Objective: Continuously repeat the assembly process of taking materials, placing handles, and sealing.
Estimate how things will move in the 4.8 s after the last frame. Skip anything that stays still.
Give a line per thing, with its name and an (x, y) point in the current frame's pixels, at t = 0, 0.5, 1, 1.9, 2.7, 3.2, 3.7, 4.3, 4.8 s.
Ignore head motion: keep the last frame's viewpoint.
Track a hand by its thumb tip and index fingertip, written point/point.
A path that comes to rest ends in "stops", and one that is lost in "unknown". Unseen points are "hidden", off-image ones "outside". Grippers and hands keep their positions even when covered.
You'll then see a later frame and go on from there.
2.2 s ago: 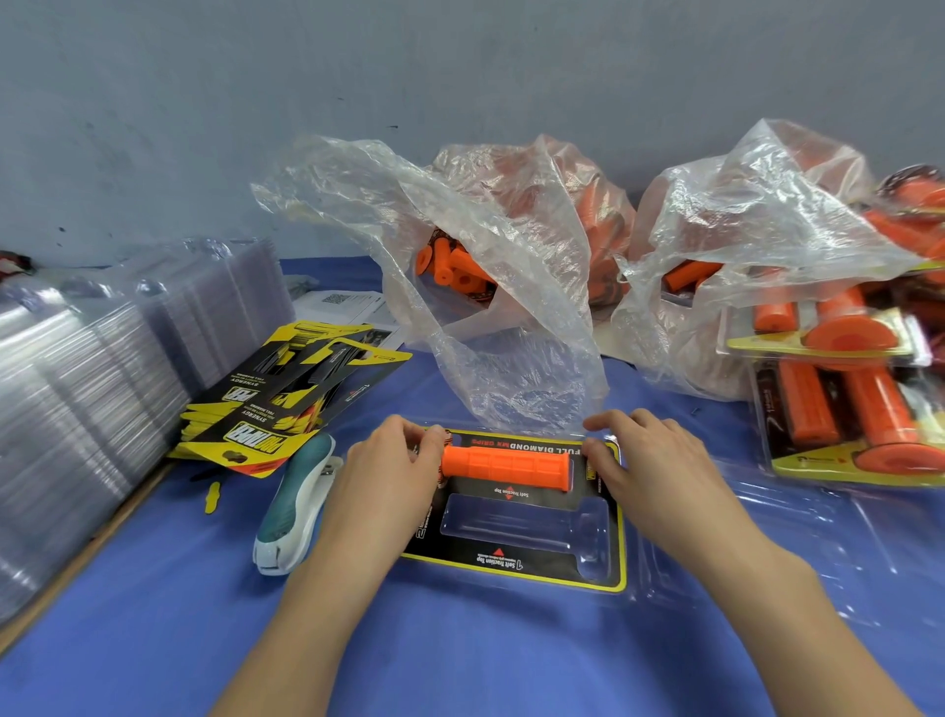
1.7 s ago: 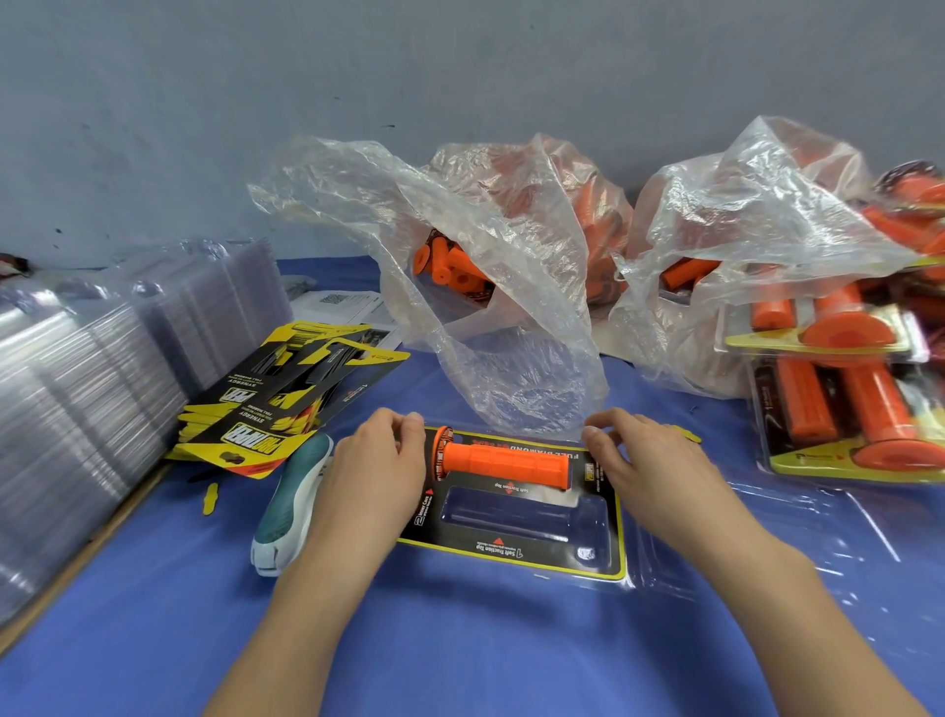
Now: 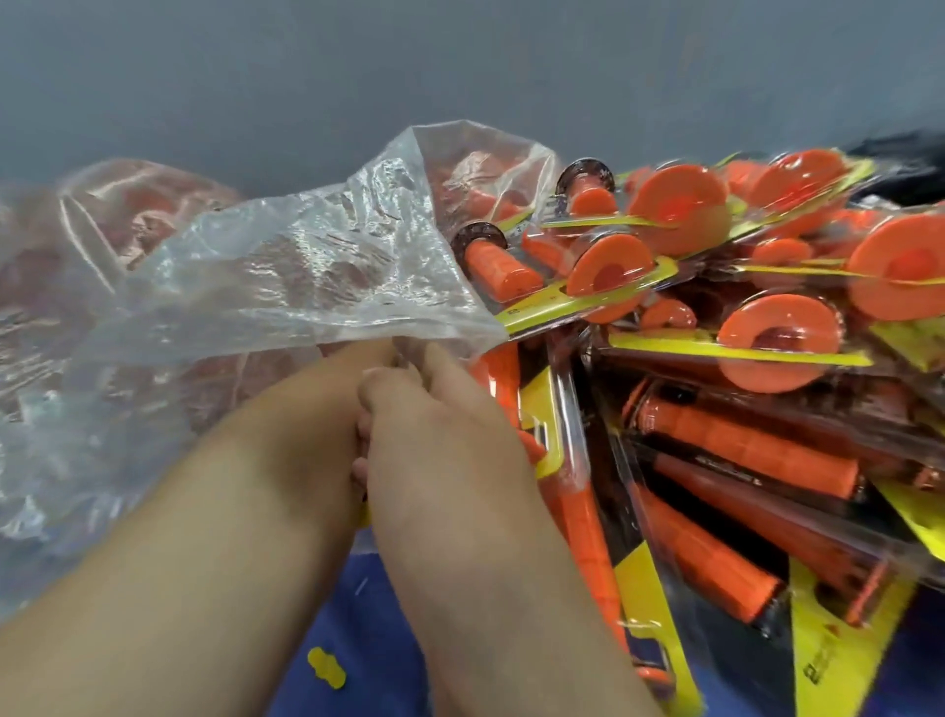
orange handlebar grip: hidden hidden (343, 300) outside outside outside outside outside outside

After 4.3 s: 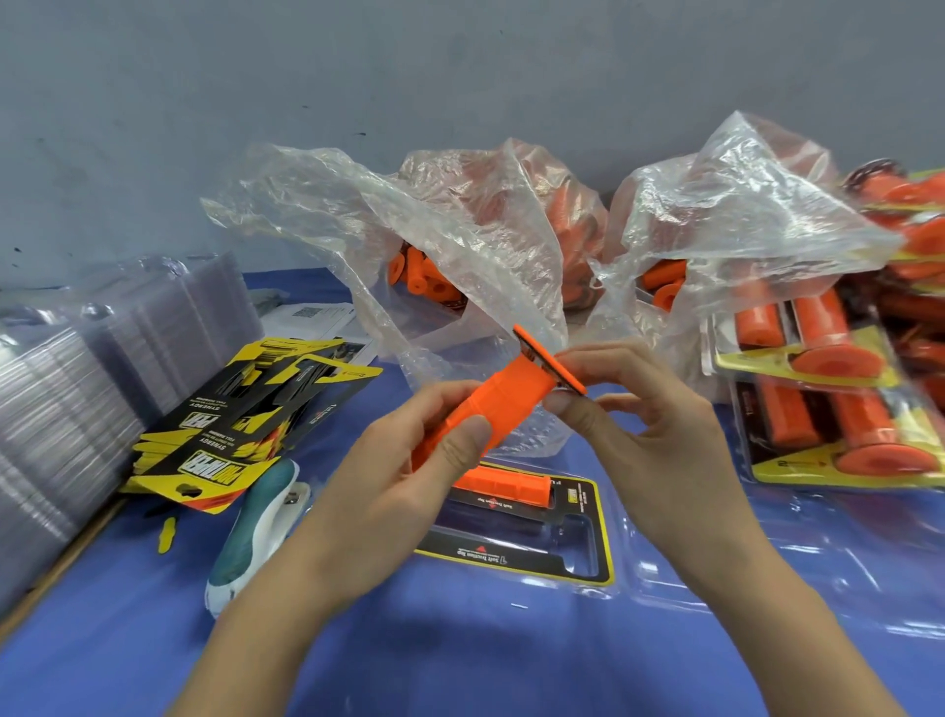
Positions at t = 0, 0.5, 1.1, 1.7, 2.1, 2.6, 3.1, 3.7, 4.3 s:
clear blister pack with printed card: (487, 520) (487, 520) (463, 517) (463, 524) (454, 521) (452, 524) (454, 523) (474, 524) (478, 524)
orange handlebar grip: (495, 404) (510, 455) (526, 531) (500, 547) (486, 546) (472, 548) (477, 548) (492, 552) (492, 552)
left hand: (489, 421)/(508, 398) (499, 471)/(511, 427) (527, 523)/(542, 481) (500, 520)/(515, 496) (596, 649)/(587, 596) (572, 632)/(575, 618) (589, 654)/(595, 614) (345, 462)/(350, 436) (319, 564)/(330, 468)
right hand: (551, 395)/(544, 370) (614, 374)/(596, 342) (583, 474)/(581, 439) (582, 465)/(574, 426) (576, 465)/(566, 425) (583, 454)/(566, 428) (585, 450)/(568, 429) (581, 436)/(571, 428) (583, 441)/(571, 434)

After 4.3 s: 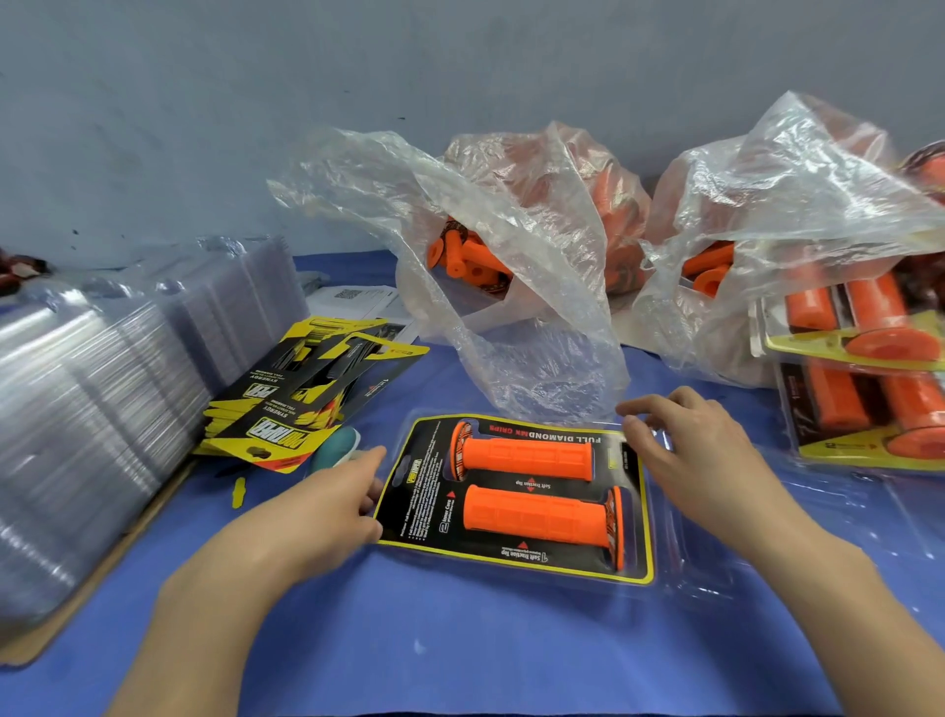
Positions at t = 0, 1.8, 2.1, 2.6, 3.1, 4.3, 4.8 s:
clear blister pack with printed card: (517, 498) (514, 488) (519, 487) (522, 489) (529, 487) (540, 520) (538, 498)
orange handlebar grip: (521, 457) (511, 454) (515, 451) (519, 453) (519, 452) (562, 488) (561, 464)
orange handlebar grip: (542, 517) (550, 505) (554, 505) (559, 505) (558, 506) (584, 543) (594, 513)
left hand: (378, 523)/(384, 438) (381, 467)/(380, 487) (379, 476)/(390, 488) (382, 470)/(383, 486) (370, 490)/(388, 489) (396, 502)/(404, 510) (387, 506)/(407, 515)
right hand: (631, 417)/(617, 411) (438, 407)/(439, 405) (422, 413)/(416, 408) (428, 394)/(445, 404) (524, 415)/(492, 414) (709, 552)/(706, 541) (645, 594)/(615, 548)

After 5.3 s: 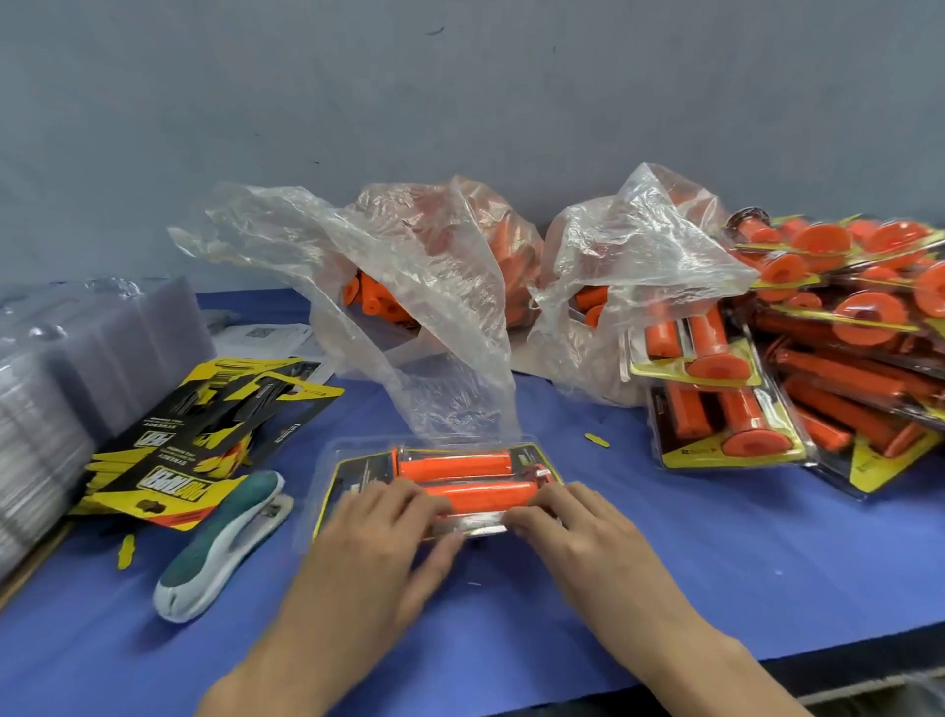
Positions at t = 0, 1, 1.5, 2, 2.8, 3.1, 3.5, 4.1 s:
clear blister pack with printed card: (436, 495) (446, 501) (447, 499) (429, 517) (467, 519) (470, 510) (468, 511) (479, 527)
orange handlebar grip: (450, 467) (458, 473) (457, 470) (418, 486) (450, 476) (451, 475) (452, 473) (436, 503)
orange handlebar grip: (481, 497) (485, 513) (487, 503) (476, 485) (505, 473) (505, 467) (507, 467) (479, 471)
left hand: (451, 535)/(444, 522) (435, 531)/(417, 551) (369, 544)/(351, 555) (448, 567)/(425, 604) (332, 545)/(354, 561) (346, 558)/(366, 572) (296, 556)/(336, 514) (461, 600)/(453, 605)
right hand: (541, 564)/(508, 528) (541, 530)/(548, 542) (549, 516)/(564, 522) (512, 555)/(481, 521) (533, 566)/(528, 567) (536, 556)/(533, 554) (544, 557)/(537, 556) (606, 547)/(556, 538)

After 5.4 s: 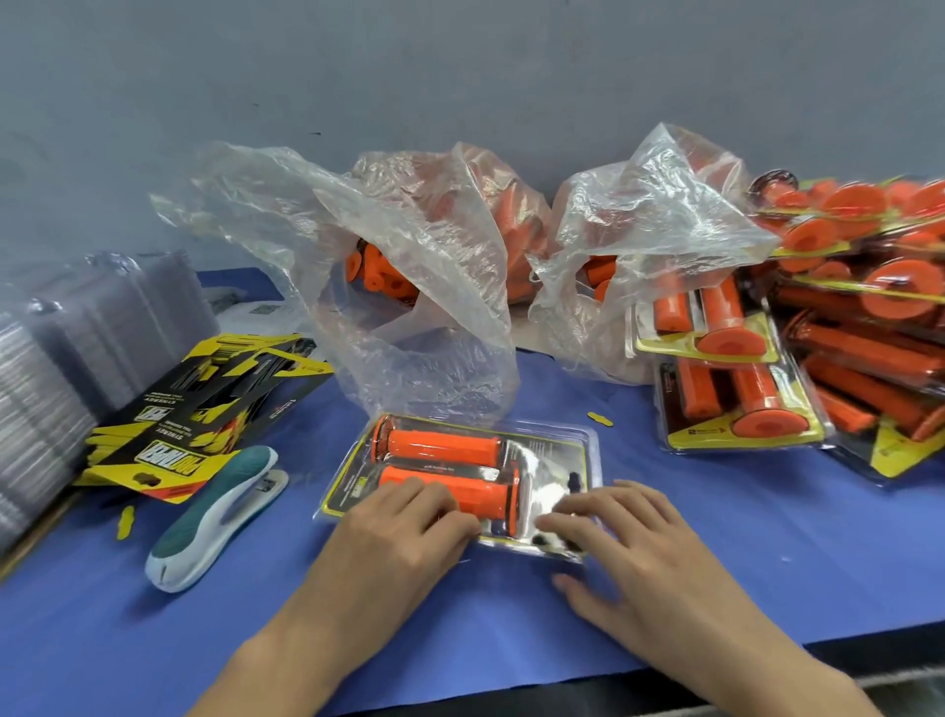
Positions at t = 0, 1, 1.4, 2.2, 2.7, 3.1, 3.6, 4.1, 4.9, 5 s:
clear blister pack with printed card: (465, 485) (479, 479) (495, 487) (487, 492) stops
orange handlebar grip: (446, 494) (472, 496) (482, 508) (466, 507) (463, 512) stops
orange handlebar grip: (439, 445) (440, 454) (447, 466) (435, 467) (433, 470) stops
left hand: (464, 531)/(465, 538) (370, 528)/(351, 530) (394, 566)/(372, 561) (369, 467)/(359, 486) (354, 447)/(366, 489) (357, 443)/(346, 481) (353, 464)/(339, 500) (356, 496)/(344, 508) (346, 477)/(333, 527) (347, 490)/(341, 528)
right hand: (560, 567)/(545, 533) (576, 514)/(577, 530) (462, 540)/(445, 543) (438, 548)/(423, 543) (432, 553)/(415, 548) (431, 556)/(417, 552) (433, 556)/(418, 550) (430, 557)/(416, 554) stops

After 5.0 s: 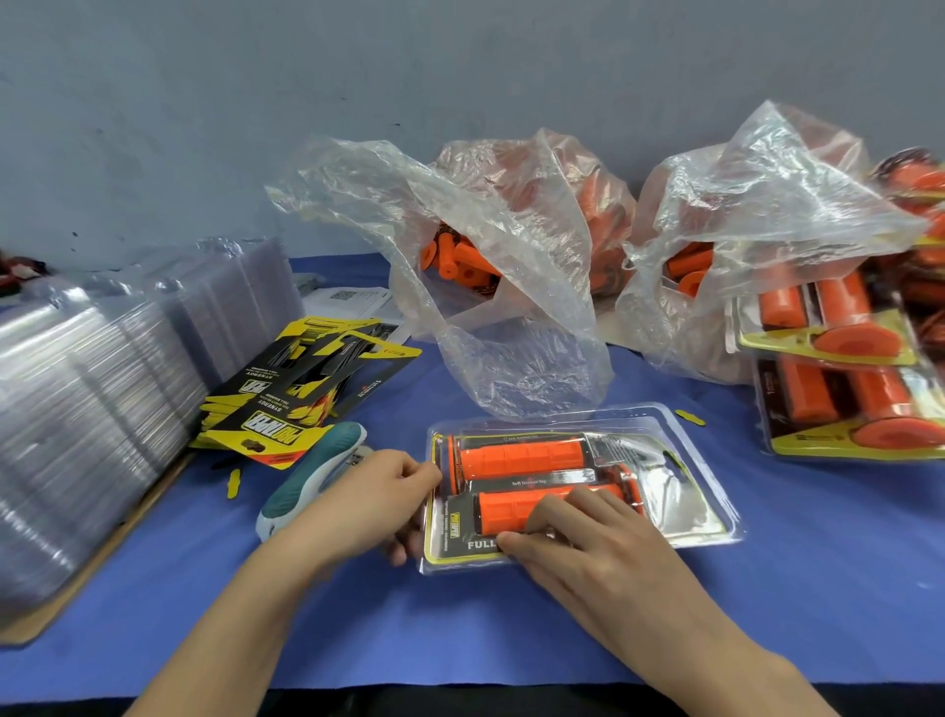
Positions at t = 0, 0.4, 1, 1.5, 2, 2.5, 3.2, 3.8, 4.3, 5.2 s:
clear blister pack with printed card: (576, 486) (578, 481) (585, 475) (577, 469) (568, 465) (545, 460) (550, 453) (546, 455) (537, 452) (530, 456)
orange handlebar grip: (554, 504) (556, 496) (562, 491) (556, 486) (543, 480) (521, 477) (524, 470) (520, 467) (514, 465) (508, 466)
orange handlebar grip: (518, 458) (524, 453) (531, 448) (522, 444) (519, 438) (502, 433) (507, 428) (505, 428) (501, 424) (499, 423)
teal and white stapler: (310, 478) (310, 478) (310, 478) (310, 478) (310, 478) (310, 478) (310, 478) (310, 478) (322, 489) (439, 540)
left hand: (436, 470)/(429, 506) (439, 461)/(434, 494) (444, 485)/(425, 530) (446, 507)/(421, 535) (487, 524)/(488, 516) (458, 501)/(446, 504) (440, 500)/(436, 500) (448, 486)/(417, 482) (338, 467)/(316, 461) (476, 464)/(490, 527)
right hand: (521, 549)/(506, 538) (531, 543)/(508, 528) (536, 538)/(514, 521) (537, 534)/(511, 517) (521, 523)/(498, 506) (608, 536)/(571, 515) (574, 515)/(545, 498) (563, 516)/(542, 499) (558, 513)/(528, 497) (545, 508)/(520, 502)

